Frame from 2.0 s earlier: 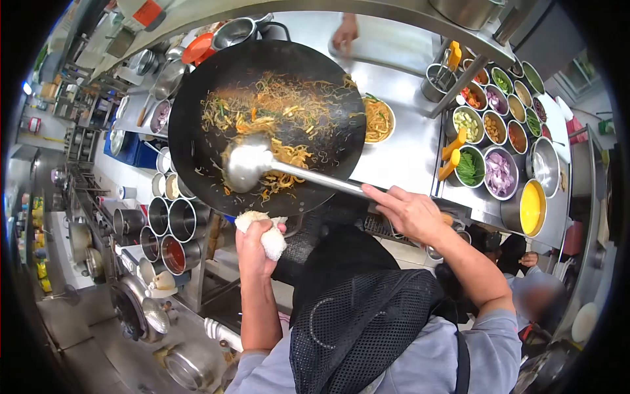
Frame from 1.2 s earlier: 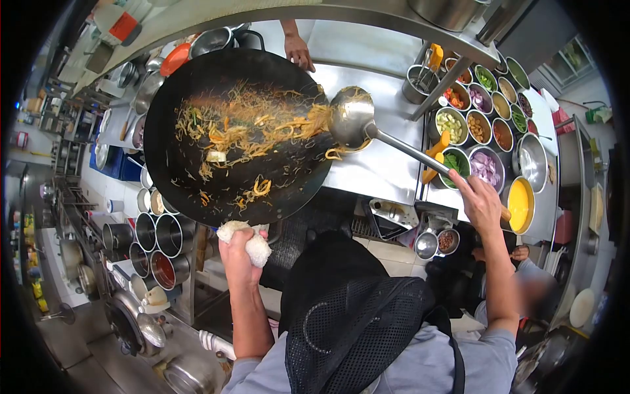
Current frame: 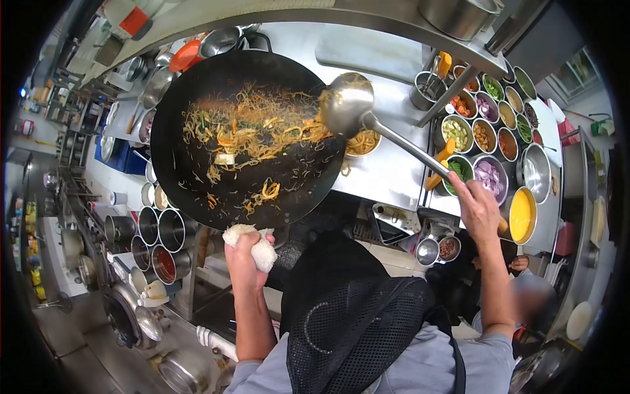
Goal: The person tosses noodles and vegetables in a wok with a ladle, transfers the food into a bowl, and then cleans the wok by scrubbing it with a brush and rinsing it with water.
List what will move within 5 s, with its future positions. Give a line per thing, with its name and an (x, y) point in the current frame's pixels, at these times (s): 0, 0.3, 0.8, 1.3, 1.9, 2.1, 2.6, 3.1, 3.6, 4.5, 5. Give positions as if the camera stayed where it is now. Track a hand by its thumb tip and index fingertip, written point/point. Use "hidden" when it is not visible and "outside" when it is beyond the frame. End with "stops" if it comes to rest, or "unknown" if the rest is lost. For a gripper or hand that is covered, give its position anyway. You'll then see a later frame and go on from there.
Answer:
long steel ladle with wooden grip: (396, 138) (332, 144) (411, 146) (293, 138) (353, 153) (269, 170) (312, 207) (333, 141) (377, 158) (406, 157) (382, 147)
white cloth: (253, 245) (254, 256) (250, 251) (254, 261) (250, 256) (252, 258) (244, 253) (244, 260) (245, 253) (247, 247) (245, 258)
left hand: (254, 232)/(251, 224) (254, 242)/(251, 236) (251, 236)/(247, 232) (255, 247)/(252, 242) (251, 243)/(249, 238) (252, 246)/(250, 240) (244, 240)/(241, 235) (245, 247)/(243, 242) (246, 239)/(243, 234) (247, 232)/(245, 228) (246, 242)/(245, 238)
right hand: (463, 192)/(450, 170) (409, 182)/(388, 160) (475, 198)/(462, 175) (368, 186)/(354, 160) (429, 198)/(409, 176) (355, 206)/(338, 181) (402, 230)/(377, 213) (404, 190)/(383, 164) (445, 202)/(425, 179) (458, 209)/(449, 187) (441, 193)/(427, 169)

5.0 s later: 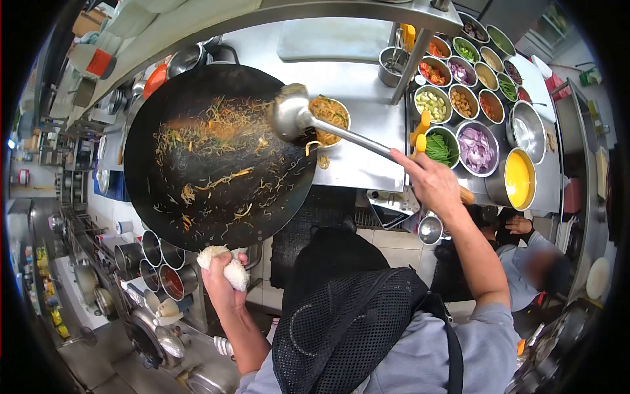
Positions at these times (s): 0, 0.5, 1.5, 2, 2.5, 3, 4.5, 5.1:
black wok: (219, 157) (217, 157) (208, 174) (205, 252) (218, 371) (263, 388) (270, 371) (270, 371)
long steel ladle with wooden grip: (345, 134) (386, 143) (379, 124) (228, 258) (211, 368) (196, 327) (207, 375) (169, 339)
white cloth: (225, 266) (226, 260) (216, 272) (227, 345) outside (293, 379) (318, 318) (316, 319)
left hand: (224, 251)/(223, 247) (224, 247)/(221, 243) (213, 259)/(210, 255) (223, 337)/(219, 328) outside (289, 372)/(289, 373) (316, 314)/(331, 326) (319, 323)/(338, 340)
right hand: (418, 171)/(396, 149) (444, 191)/(435, 169) (437, 192)/(432, 167) (299, 271)/(283, 252) (246, 356)/(231, 348) (216, 292)/(205, 291) (206, 367)/(204, 367) (174, 330)/(170, 329)

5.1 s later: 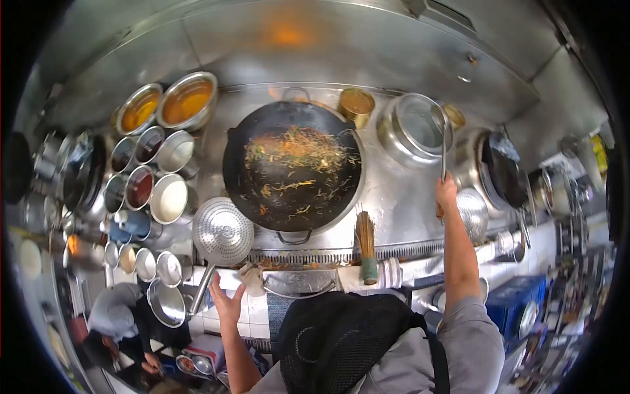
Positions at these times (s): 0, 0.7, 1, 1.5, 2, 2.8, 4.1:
long steel ladle with wooden grip: (444, 153) (447, 183) (412, 178) (433, 133) (391, 122) (444, 158) (448, 160)
left hand: (243, 285)/(216, 271) (336, 163)/(328, 153) (338, 153)/(334, 151) (316, 234)/(311, 230) (321, 233)/(318, 231) (322, 234)/(319, 230) (223, 264)/(213, 255)
right hand: (438, 173)/(444, 168) (470, 218)/(462, 213) (436, 228)/(432, 212) (439, 168)/(441, 153) (395, 135)/(394, 135) (442, 167)/(442, 169) (447, 184)/(451, 167)

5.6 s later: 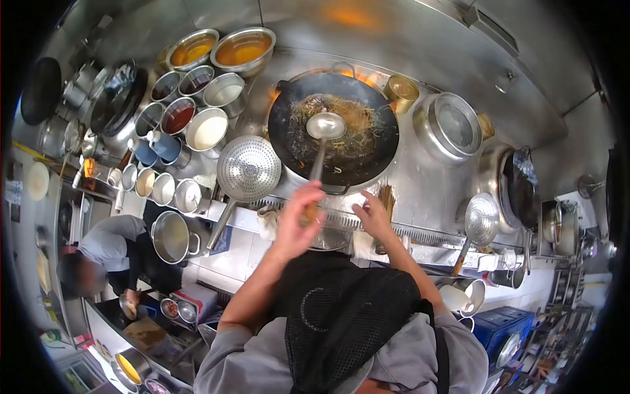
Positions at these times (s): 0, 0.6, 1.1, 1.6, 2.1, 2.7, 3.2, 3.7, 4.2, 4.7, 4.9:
long steel ladle with wooden grip: (318, 164) (268, 149) (255, 141) (257, 133) (282, 133) (285, 144) (293, 151) (301, 150) (306, 156) (318, 157) (314, 158)
bamboo wok brush: (385, 217) (412, 176) (358, 104) (344, 111) (340, 144) (348, 118) (341, 141) (361, 121) (338, 141) (345, 118) (333, 129)
left hand: (321, 211)/(319, 192) (233, 169)/(227, 156) (239, 156)/(234, 150) (229, 144)/(225, 141) (289, 176)/(288, 171) (255, 170)/(250, 170) (246, 176)/(241, 176) (267, 184)/(262, 183) (275, 205)/(271, 190) (290, 208)/(299, 211) (290, 207)/(297, 211)
right hand: (358, 205)/(365, 189) (400, 189)/(412, 173) (358, 127)/(366, 108) (349, 131)/(354, 112) (348, 150)/(351, 141) (361, 141)/(363, 121) (352, 157)/(359, 144) (368, 144)/(372, 126) (343, 145)/(342, 145) (355, 143)/(357, 122) (351, 150)/(352, 129)

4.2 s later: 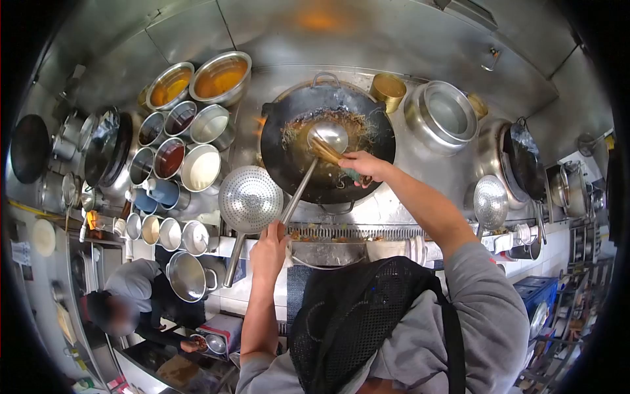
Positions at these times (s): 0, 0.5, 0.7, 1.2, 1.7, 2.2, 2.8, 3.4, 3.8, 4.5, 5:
long steel ladle with wooden grip: (305, 181) (318, 179) (315, 181) (319, 172) (325, 147) (319, 162) (332, 187) (305, 195) (321, 190) (351, 150) (380, 101)
bamboo wok brush: (335, 158) (337, 132) (327, 146) (395, 74) (424, 65) (421, 101) (407, 116) (351, 150) (347, 130) (432, 107) (586, 84)
left hand: (284, 235)/(277, 221) (299, 236)/(309, 237) (299, 236)/(307, 237) (307, 239)/(301, 227) (303, 238)/(291, 220) (303, 246)/(292, 227) (298, 266)/(290, 244) (298, 252)/(297, 243) (304, 254)/(296, 240) (302, 247)/(294, 227) (328, 235)/(326, 211)
right hand: (340, 161)/(339, 160) (352, 156)/(350, 134) (349, 164)/(346, 142) (396, 103)/(407, 90) (424, 96)/(433, 81) (422, 132)/(434, 115) (443, 126)/(430, 99) (383, 173)/(376, 144) (364, 151)/(367, 127) (461, 124)/(455, 98) (573, 125)/(592, 107)

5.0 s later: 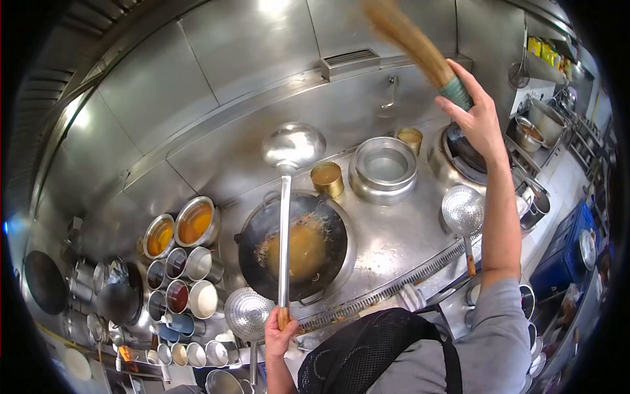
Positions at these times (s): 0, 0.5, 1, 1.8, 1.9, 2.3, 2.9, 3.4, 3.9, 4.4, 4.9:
long steel ladle with wooden grip: (285, 212) (372, 247) (372, 256) (356, 268) stops
bamboo wok brush: (421, 51) (423, 182) (408, 223) (287, 247) (293, 264) (292, 228) (329, 229) (273, 259) (308, 228) (323, 244) (272, 264)
left hand: (296, 321)/(289, 304) (346, 322)/(339, 308) (384, 313)/(376, 308) (290, 348)/(271, 343) (293, 343)/(277, 337) (272, 338)/(270, 333) (278, 330)/(275, 323) (275, 331)/(280, 324) (271, 333)/(278, 328) (274, 334)/(276, 328) (281, 333)/(284, 327)
right hand: (437, 104)/(444, 63) (439, 208)/(440, 186) (408, 237)/(413, 229) (300, 258)/(300, 243) (306, 274)/(303, 258) (306, 241)/(304, 224) (343, 245)/(338, 227) (286, 266)/(287, 252) (316, 239)/(313, 226) (337, 249)/(330, 236) (286, 271)/(286, 258)

